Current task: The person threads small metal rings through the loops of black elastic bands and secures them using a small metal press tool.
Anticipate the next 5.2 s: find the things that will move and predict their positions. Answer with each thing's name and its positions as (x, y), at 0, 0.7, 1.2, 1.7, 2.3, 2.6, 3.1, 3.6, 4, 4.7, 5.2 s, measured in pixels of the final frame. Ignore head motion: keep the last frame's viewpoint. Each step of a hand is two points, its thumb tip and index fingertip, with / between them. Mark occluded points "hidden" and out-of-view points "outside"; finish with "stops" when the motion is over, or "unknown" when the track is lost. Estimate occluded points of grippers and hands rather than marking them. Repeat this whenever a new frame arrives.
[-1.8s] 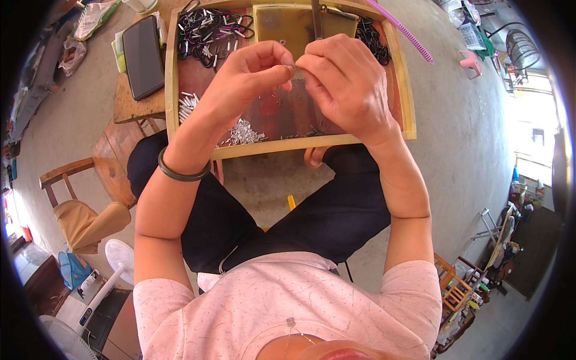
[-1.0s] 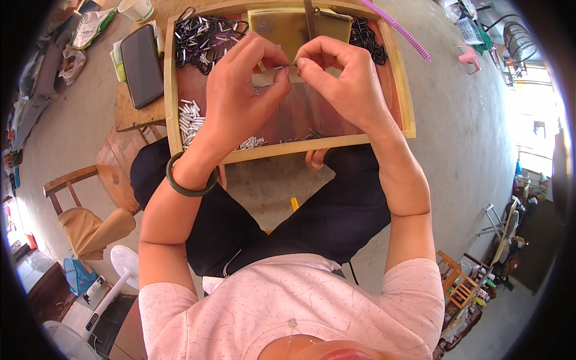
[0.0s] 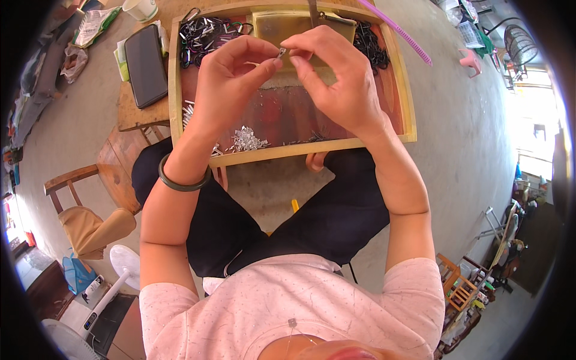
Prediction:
small silver metal tube: (282, 53) hidden hidden hidden hidden hidden hidden (274, 37) hidden hidden hidden
black D-shaped loop: hidden hidden hidden hidden hidden (365, 68) (354, 53) (277, 25) (278, 17) (274, 19) (274, 21)
left hand: (276, 62)/(274, 54) (223, 26)/(221, 17) (226, 24)/(229, 20) (236, 21)/(236, 19) (245, 25)/(244, 23) (246, 27)/(246, 26) (270, 40)/(270, 36) (269, 34)/(266, 36) (270, 22)/(255, 26) (270, 24)/(255, 28) (271, 29)/(247, 50)
right hand: (296, 55)/(292, 46) outside (278, 7)/(270, 17) (362, 64)/(365, 60) (369, 72)/(373, 74) (362, 70)/(366, 69) (361, 60)/(355, 45) (288, 41)/(277, 7) (285, 32)/outside (283, 34)/outside (282, 35)/(281, 2)

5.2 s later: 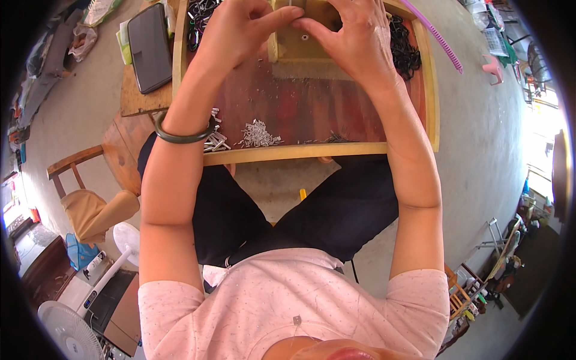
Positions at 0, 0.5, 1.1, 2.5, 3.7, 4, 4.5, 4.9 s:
left hand: (294, 13)/(265, 34) (289, 16)/(257, 37) outside (282, 15)/outside (282, 12)/outside (282, 11)/outside (276, 15)/outside (283, 14)/outside
right hand: (307, 21)/outside (307, 8)/outside outside (313, 0)/outside (275, 125)/(276, 123) (271, 127)/(272, 124) (286, 94)/(283, 89) outside

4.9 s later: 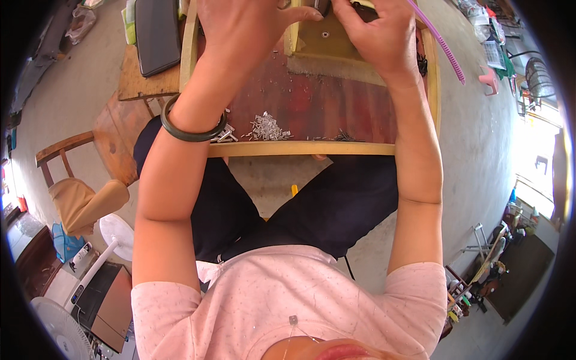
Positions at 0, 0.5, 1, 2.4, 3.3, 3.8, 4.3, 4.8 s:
black D-shaped loop: (321, 6) (318, 8) (319, 6) (283, 16) hidden hidden hidden hidden
small silver metal tube: hidden hidden hidden hidden hidden hidden (225, 132) (337, 37)
left hand: (305, 8)/outside (304, 8)/outside (306, 8)/outside outside outside outside outside outside
right hand: outside outside outside (352, 16)/(350, 8) (201, 320)/(178, 293) (242, 164)/(241, 157) (234, 127)/(227, 123) (340, 42)/(330, 22)

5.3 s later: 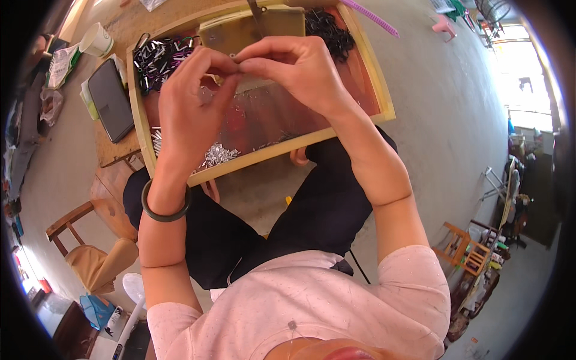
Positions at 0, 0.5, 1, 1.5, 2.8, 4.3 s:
small silver metal tube: (237, 63) (232, 60) (227, 57) (222, 54) (246, 64) (236, 70)
left hand: (232, 75)/(231, 65) (190, 68)/(190, 56) (187, 66)/(186, 56) (218, 59)/(217, 50) (240, 73)/(243, 64) (229, 77)/(229, 75)
right hand: (253, 63)/(246, 53) (241, 127)/(245, 123) (258, 105)/(260, 104) (267, 109)/(265, 103) (253, 65)/(249, 58) (278, 135)/(283, 117)

